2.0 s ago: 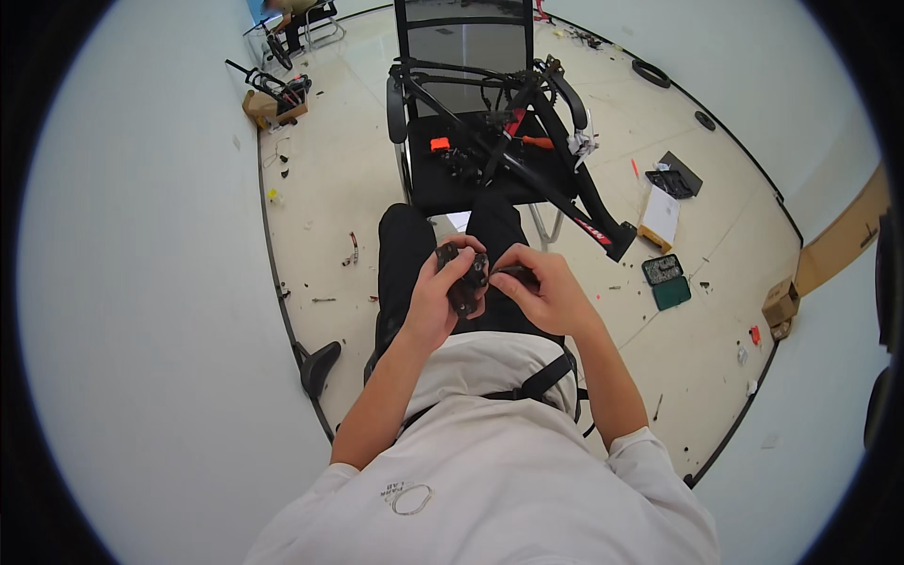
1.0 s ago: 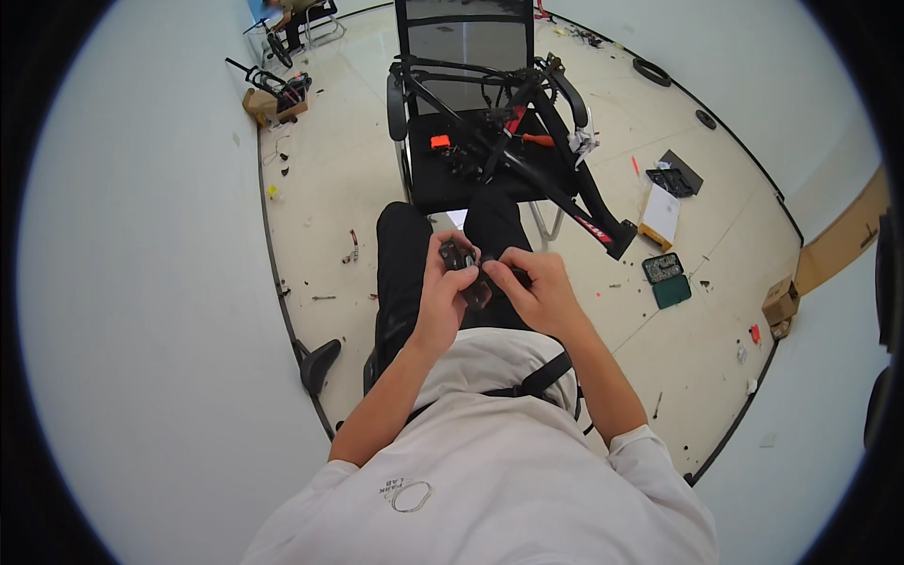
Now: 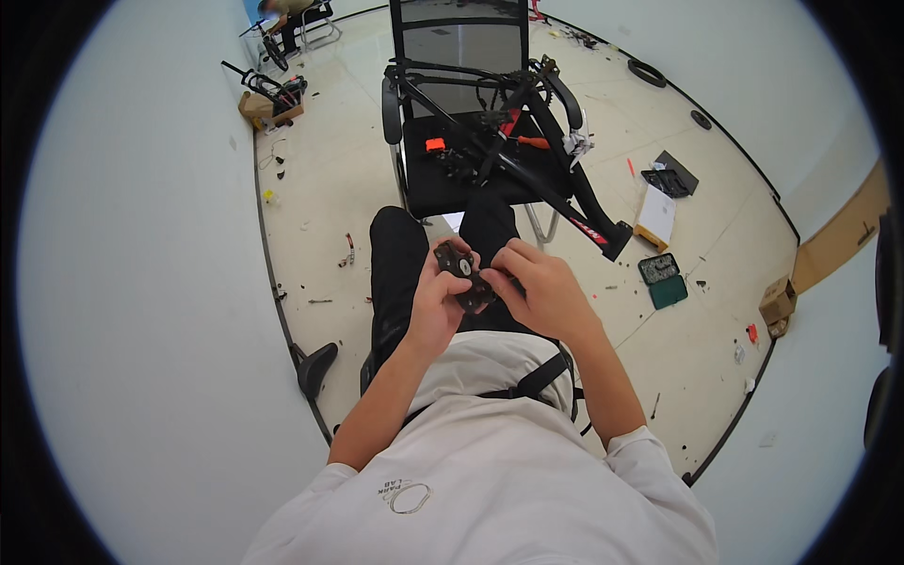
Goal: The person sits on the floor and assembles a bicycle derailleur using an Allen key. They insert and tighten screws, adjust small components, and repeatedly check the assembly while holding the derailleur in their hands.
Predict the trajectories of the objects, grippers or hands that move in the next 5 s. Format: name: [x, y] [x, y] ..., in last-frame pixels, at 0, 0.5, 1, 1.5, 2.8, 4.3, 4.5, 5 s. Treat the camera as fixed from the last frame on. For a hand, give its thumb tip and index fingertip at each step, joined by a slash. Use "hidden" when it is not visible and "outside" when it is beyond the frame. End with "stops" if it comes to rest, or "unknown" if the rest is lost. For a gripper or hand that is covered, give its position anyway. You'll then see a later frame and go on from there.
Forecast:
black bicycle derailleur: [463, 275] [463, 276] [461, 275] [456, 271] [447, 271] [413, 275] [414, 274] [446, 290]
Allen key: [508, 280] [507, 279] [488, 276] [507, 280] [495, 268] [450, 275] [452, 275] hidden
left hand: [460, 284]/[463, 248] [457, 281]/[465, 250] [454, 279]/[463, 250] [450, 276]/[457, 248] [454, 249]/[458, 244] [430, 258]/[429, 257] [433, 258]/[432, 257] [458, 260]/[469, 276]
right hand: [492, 274]/[498, 272] [495, 280]/[499, 276] [491, 283]/[487, 271] [484, 282]/[493, 262] [500, 270]/[501, 269] [454, 272]/[463, 297] [453, 269]/[462, 292] [472, 312]/[485, 298]

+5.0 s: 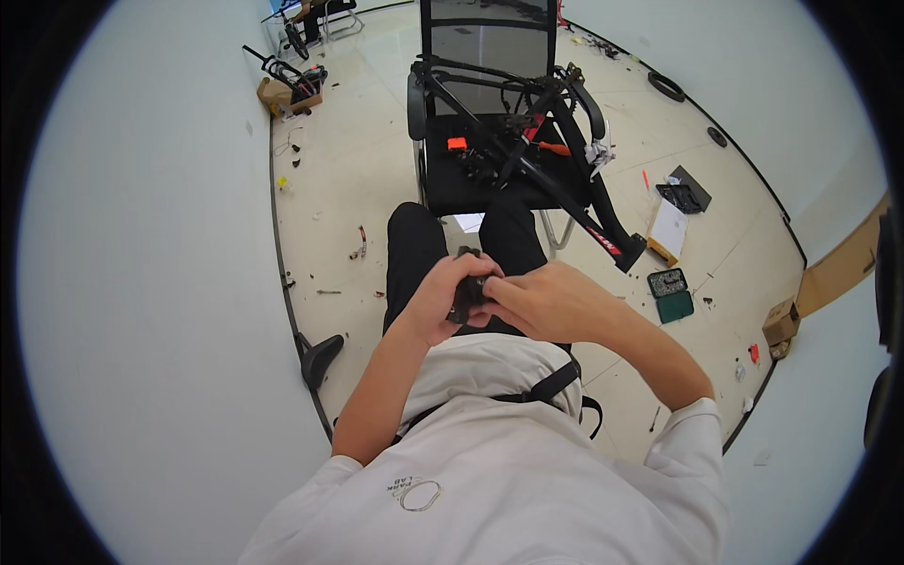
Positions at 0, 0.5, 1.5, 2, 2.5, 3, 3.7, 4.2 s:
black bicycle derailleur: [468, 290] [476, 310] [474, 279] [477, 288] [456, 278] [486, 305] [476, 318] [479, 284]
Allen key: hidden hidden [482, 217] [490, 356] [504, 287] [517, 272] [539, 248] [515, 356]
left hand: [483, 260]/[492, 277] [502, 283]/[500, 302] [477, 249]/[487, 258] [487, 259]/[498, 270] [478, 259]/[481, 263] [506, 281]/[507, 297] [495, 296]/[492, 288] [485, 252]/[493, 263]
right hand: [494, 314]/[507, 300] [512, 313]/[513, 302] [514, 282]/[515, 248] [517, 306]/[499, 307] [493, 297]/[503, 293] [513, 325]/[518, 318] [514, 312]/[505, 306] [518, 307]/[510, 303]

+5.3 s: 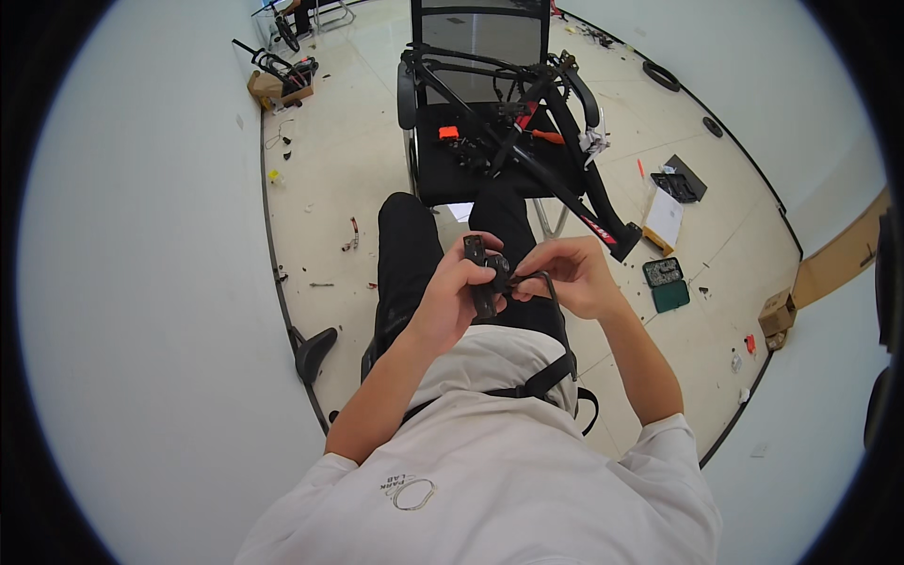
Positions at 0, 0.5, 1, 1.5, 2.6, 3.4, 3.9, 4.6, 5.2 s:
black bicycle derailleur: [484, 275] [479, 280] [489, 279] [492, 282] [481, 279] [478, 292] [471, 288] [454, 267] [474, 290]
Allen key: [559, 322] [553, 338] [568, 327] [567, 327] [556, 316] [537, 334] [520, 298] [481, 235] [507, 266]
left hand: [487, 262]/[496, 244] [478, 279]/[490, 252] [485, 287]/[491, 247] [495, 278]/[498, 248] [498, 255]/[490, 253] [476, 264]/[473, 262] [477, 264]/[468, 264] [481, 257]/[468, 245] [496, 272]/[502, 267]
right hand: [524, 289]/[522, 274] [525, 299]/[520, 285] [529, 290]/[529, 276] [531, 287]/[530, 275] [523, 277]/[516, 264] [507, 291]/[505, 280] [503, 278]/[507, 286] [497, 290]/[508, 295] [534, 237]/[495, 223]

